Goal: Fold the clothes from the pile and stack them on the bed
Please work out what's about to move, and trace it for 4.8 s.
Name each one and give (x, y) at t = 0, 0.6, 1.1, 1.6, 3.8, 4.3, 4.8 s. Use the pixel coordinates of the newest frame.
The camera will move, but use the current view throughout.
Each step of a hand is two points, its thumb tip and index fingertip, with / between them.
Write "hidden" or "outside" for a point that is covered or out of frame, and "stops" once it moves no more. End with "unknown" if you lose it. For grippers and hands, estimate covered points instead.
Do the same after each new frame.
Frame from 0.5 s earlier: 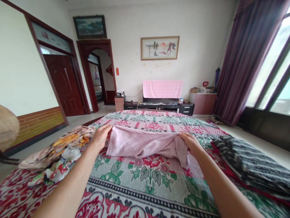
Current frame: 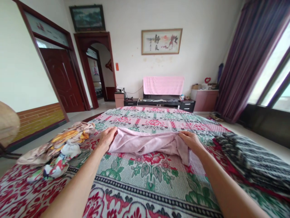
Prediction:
light pink shirt: (149, 144) (148, 143) (142, 117) (150, 98) (142, 151) (143, 154) (143, 154)
left hand: (117, 127)/(117, 127) (115, 130)/(119, 128) (104, 93)/(104, 93) (92, 50)/(95, 48) (126, 112)/(123, 105) unknown
right hand: (179, 133)/(177, 134) (180, 135)/(177, 135) (189, 98)/(184, 98) (212, 49)/(204, 49) unknown

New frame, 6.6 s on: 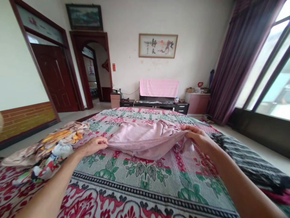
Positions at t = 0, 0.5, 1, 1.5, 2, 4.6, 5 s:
light pink shirt: (146, 140) (148, 142) (148, 142) (149, 141) (149, 141) (147, 151) (147, 153)
left hand: (106, 145)/(106, 147) (108, 137)/(108, 137) (113, 143)/(115, 139) (112, 146)/(115, 143) (111, 144)/(112, 146) (117, 143)/(114, 145) (118, 132)/(117, 136)
right hand: (185, 134)/(181, 129) (184, 141)/(180, 141) (183, 142)/(180, 142) (183, 142)/(181, 142) (184, 142)/(181, 143) (177, 140)/(176, 140) (179, 132)/(176, 134)

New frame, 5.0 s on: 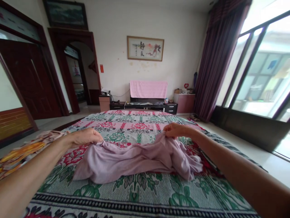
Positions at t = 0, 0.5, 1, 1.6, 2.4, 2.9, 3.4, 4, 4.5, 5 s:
light pink shirt: (137, 159) (137, 109) (135, 132) (133, 145) (134, 144) (135, 144) (136, 144) (136, 144) (136, 143) (134, 144)
left hand: (103, 139)/(102, 144) (101, 105)/(102, 109) (91, 142)/(96, 145) (92, 153)/(90, 159) (94, 151)/(97, 147) (94, 151)/(96, 148) (94, 151)/(95, 148) (94, 151)/(95, 148) (90, 159)/(93, 153) (84, 168)/(87, 169)

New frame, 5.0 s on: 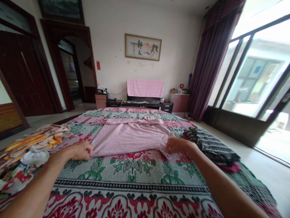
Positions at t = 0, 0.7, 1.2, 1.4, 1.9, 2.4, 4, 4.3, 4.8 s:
right hand: (173, 152)/(170, 154) (168, 160)/(166, 156) (161, 134)/(163, 137) (162, 139)/(163, 138) (172, 133)/(168, 128) (169, 139)/(165, 137) (168, 130)/(173, 139) (167, 140)/(174, 143) (167, 134)/(168, 132)

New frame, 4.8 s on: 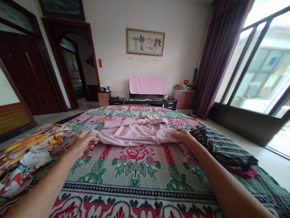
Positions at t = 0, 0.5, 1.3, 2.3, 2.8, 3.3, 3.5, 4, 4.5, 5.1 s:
light pink shirt: (135, 132) (136, 132) (135, 140) (136, 140) (137, 139) (137, 139) (137, 139) (136, 140) (136, 137) (136, 136)
right hand: (172, 134)/(173, 131) (184, 142)/(177, 135) (180, 134)/(183, 139) (170, 131)/(168, 130) (173, 133)/(173, 134) (177, 135)/(173, 133) (177, 140)/(175, 142) (175, 133)/(174, 134) (171, 131)/(170, 129) (173, 139)/(172, 141)

